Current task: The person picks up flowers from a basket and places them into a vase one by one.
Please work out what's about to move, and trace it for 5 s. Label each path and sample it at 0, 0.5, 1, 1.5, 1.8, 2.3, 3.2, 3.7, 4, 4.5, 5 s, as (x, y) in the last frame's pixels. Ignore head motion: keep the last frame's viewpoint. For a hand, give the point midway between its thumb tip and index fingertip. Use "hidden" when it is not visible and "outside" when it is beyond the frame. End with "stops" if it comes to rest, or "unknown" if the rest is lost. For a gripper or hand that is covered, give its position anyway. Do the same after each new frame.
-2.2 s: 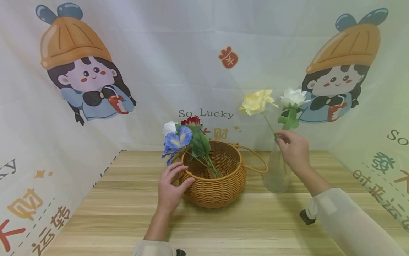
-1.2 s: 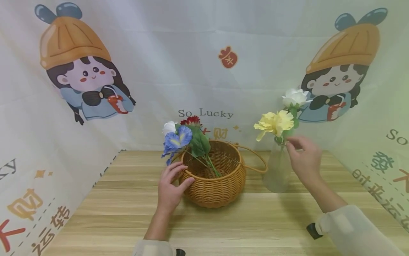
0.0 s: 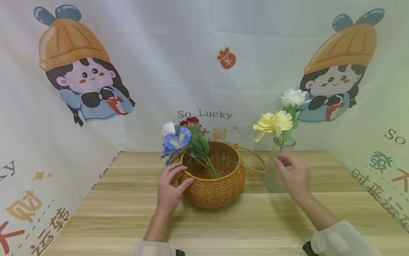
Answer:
right hand: (266, 156) (253, 158) (241, 157) (228, 154) (220, 150) (210, 142) (203, 148) (203, 154) (203, 158) (203, 161) (201, 156)

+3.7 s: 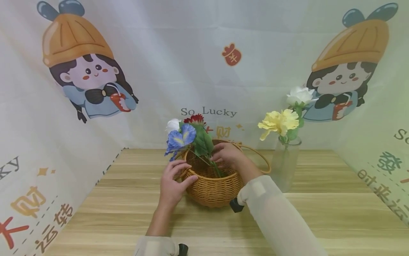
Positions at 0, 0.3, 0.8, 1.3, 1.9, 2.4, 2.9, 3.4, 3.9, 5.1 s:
dark blue artificial rose: hidden hidden (206, 131) (205, 130) (204, 114) (207, 103) (214, 93) (227, 79) (249, 66) (313, 53)
right hand: (206, 152) (206, 156) (206, 160) (205, 154) (211, 146) (214, 142) (220, 137) (231, 130) (245, 123) (286, 114)

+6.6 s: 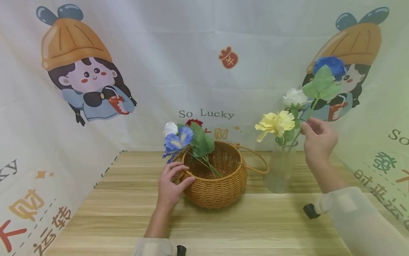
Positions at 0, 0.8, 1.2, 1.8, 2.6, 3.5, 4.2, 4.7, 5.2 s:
dark blue artificial rose: (328, 73) (317, 89) (315, 93) (315, 96) (311, 123) (313, 126) stops
right hand: (292, 121) (289, 129) (288, 130) (286, 132) (288, 135) (294, 142) (286, 147) (278, 149) (267, 151)

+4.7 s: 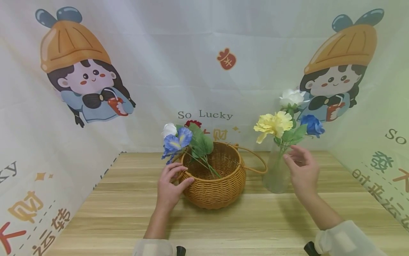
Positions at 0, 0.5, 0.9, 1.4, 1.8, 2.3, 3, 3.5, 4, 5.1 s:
right hand: (277, 149) (266, 151) (256, 154) (242, 153) (233, 150) (222, 145) (206, 142) (202, 150) (198, 155) (200, 160)

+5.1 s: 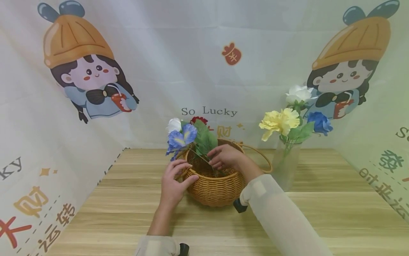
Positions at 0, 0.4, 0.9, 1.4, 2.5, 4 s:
red artificial flower: (199, 122) (199, 122) (197, 121) (195, 123) (192, 114) (233, 68)
right hand: (204, 157) (204, 157) (205, 160) (203, 163) (202, 153) (223, 128)

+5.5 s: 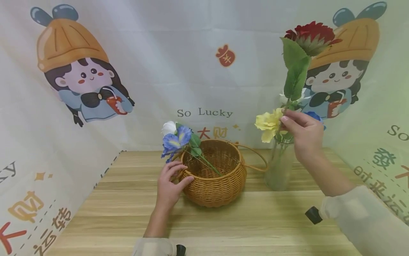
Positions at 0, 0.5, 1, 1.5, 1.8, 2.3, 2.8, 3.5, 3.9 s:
red artificial flower: (309, 44) (336, 39) (340, 39) (344, 38) (349, 38) (334, 54) (337, 71) (341, 79) (345, 85)
right hand: (272, 116) (287, 108) (290, 105) (291, 103) (293, 103) (288, 113) (286, 122) (288, 127) (289, 129)

